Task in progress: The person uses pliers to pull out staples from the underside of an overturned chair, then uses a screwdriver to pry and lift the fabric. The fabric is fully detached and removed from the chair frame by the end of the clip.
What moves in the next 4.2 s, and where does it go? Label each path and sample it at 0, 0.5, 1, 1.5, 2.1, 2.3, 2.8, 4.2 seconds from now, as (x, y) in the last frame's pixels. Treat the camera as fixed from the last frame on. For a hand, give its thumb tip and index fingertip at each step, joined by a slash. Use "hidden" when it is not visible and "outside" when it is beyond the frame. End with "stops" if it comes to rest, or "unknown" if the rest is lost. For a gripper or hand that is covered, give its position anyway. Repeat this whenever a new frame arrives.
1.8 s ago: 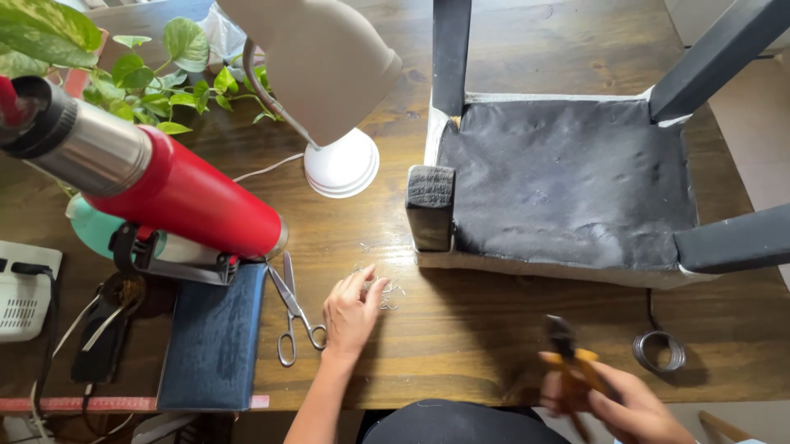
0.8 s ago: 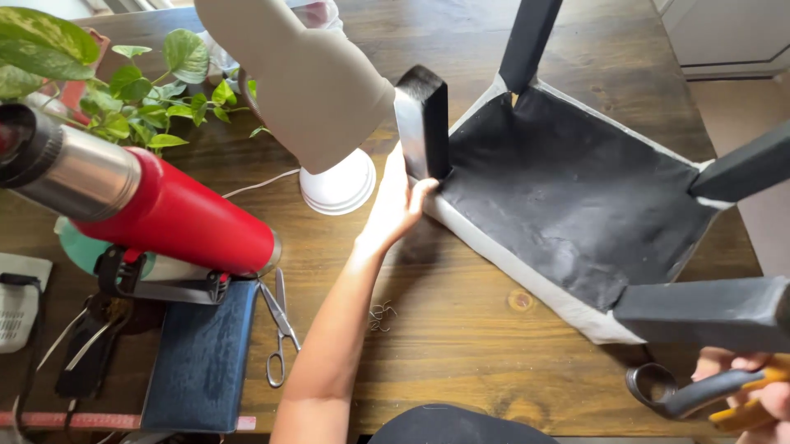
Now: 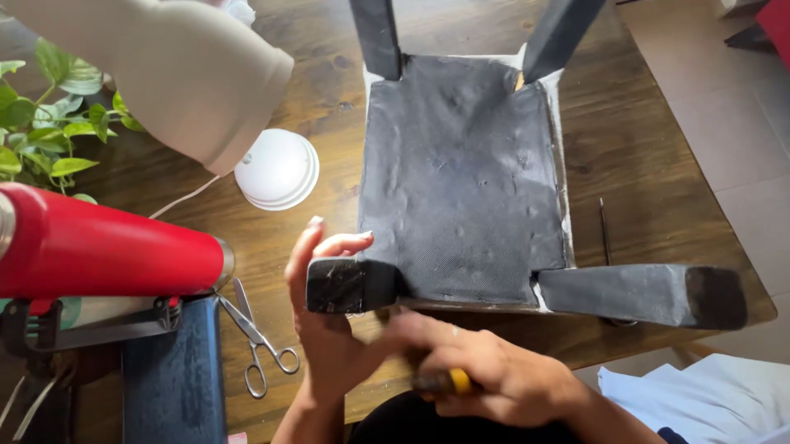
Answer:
small chair with black legs and grey upholstery: (463, 187) (445, 185) stops
black dust cover fabric: (460, 185) (429, 170) (440, 174) (448, 162) (427, 157) (434, 166) (436, 182) (440, 184)
yellow-handled pliers: (442, 379) (648, 395) (671, 329) (613, 272) (582, 246) (574, 235) (623, 194) (634, 213)
left hand: (401, 322)/(321, 231) (462, 311)/(444, 304) (537, 164)/(521, 178) (507, 198)/(539, 166) (504, 207)/(507, 205) (519, 243)/(503, 215) (518, 246)/(515, 234) (522, 243)/(511, 239)
right hand: (446, 407)/(430, 386) (656, 379)/(630, 379) (655, 352)/(622, 342) (614, 302)/(586, 308) (607, 272)/(598, 292) (601, 265)/(604, 286) (627, 210)/(631, 215) (639, 228)/(660, 218)

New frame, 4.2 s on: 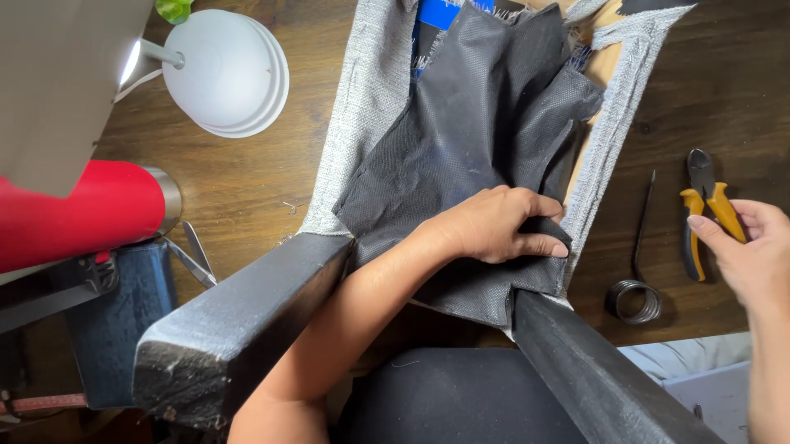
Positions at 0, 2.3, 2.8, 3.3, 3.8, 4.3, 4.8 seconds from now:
black dust cover fabric: (472, 158) (469, 164) (467, 163) (468, 167) (473, 177) stops
screwdriver-like pry tool with coiled handle: (638, 253) hidden hidden (662, 303) (634, 320) (660, 303) (634, 316)
left hand: (566, 256)/(549, 238) (566, 250)/(559, 237) (562, 255)/(559, 234) (559, 253)/(554, 239) (558, 256)/(544, 254) (556, 256)/(554, 237) (558, 255)/(540, 252)

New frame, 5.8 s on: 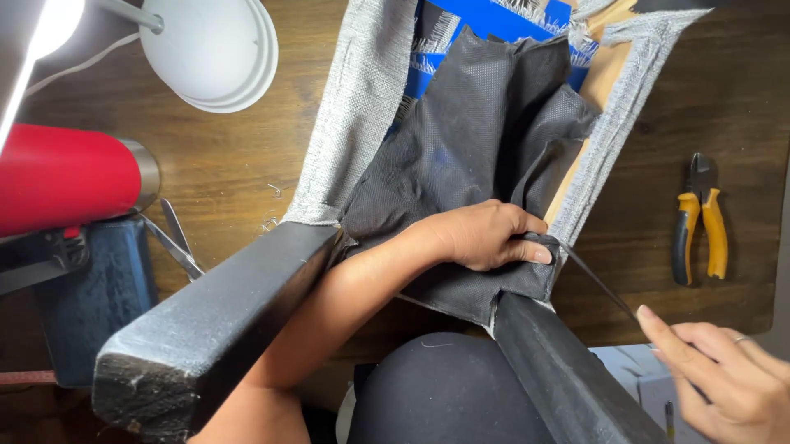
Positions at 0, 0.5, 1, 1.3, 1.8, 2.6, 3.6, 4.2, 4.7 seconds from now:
small chair with black legs and grey upholstery: (463, 148) (463, 148) (463, 148) (463, 148) (463, 148) (487, 137) (496, 137) stops
black dust cover fabric: (469, 166) (470, 163) (469, 165) (472, 166) (481, 164) (490, 154) (503, 148) (509, 149) (499, 152)
screwdriver-like pry tool with coiled handle: (623, 308) (654, 309) (654, 309) (635, 327) (657, 321) hidden (647, 303) (607, 282) (629, 292)
left hand: (551, 261)/(532, 259) (553, 261)/(532, 258) (552, 261)/(526, 257) (551, 260)/(527, 254) (563, 310)/(555, 241) (611, 437)/(631, 418) outside/(696, 442) outside/(643, 431) outside/(679, 443)
right hand: (682, 342)/(646, 316) (773, 365)/(689, 313) (742, 359)/(675, 315) (663, 379)/(645, 323) (691, 370)/(660, 308) unknown

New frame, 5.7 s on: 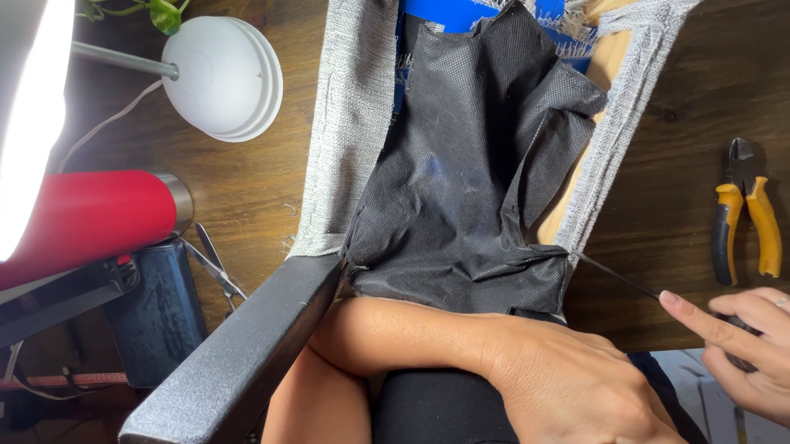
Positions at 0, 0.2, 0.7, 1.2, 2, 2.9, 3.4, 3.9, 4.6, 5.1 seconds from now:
black dust cover fabric: (469, 170) (466, 171) (471, 171) (469, 176) (460, 181) (462, 191) (481, 253) (466, 198) (485, 160) (363, 367)
screwdriver-like pry tool with coiled handle: (648, 294) (643, 285) (622, 295) (624, 304) (626, 286) (657, 289) (671, 232) (614, 212) (597, 209) (613, 205)
left hand: outside outside outside outside outside outside (620, 437)/(638, 343) (572, 282)/(554, 260) (524, 232)/(513, 227) unknown
right hand: (721, 319)/(669, 298) (692, 315)/(652, 280) (658, 296)/(623, 277) (641, 328)/(609, 300) (669, 317)/(623, 279) (711, 361)/(731, 349) (687, 334)/(705, 286) (640, 293)/(660, 273) (638, 274)/(657, 259) unknown

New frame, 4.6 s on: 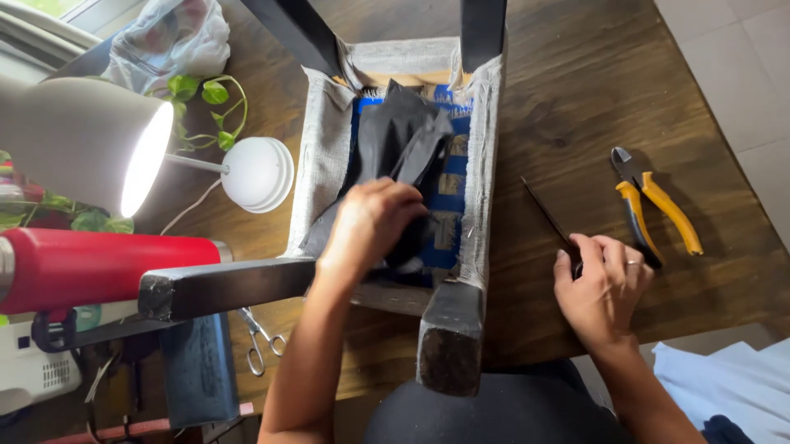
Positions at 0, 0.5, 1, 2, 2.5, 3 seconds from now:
black dust cover fabric: (393, 166) (236, 156) outside outside outside outside
left hand: (425, 208)/(418, 206) (33, 161)/(16, 173) outside outside outside (362, 258)/(352, 258)

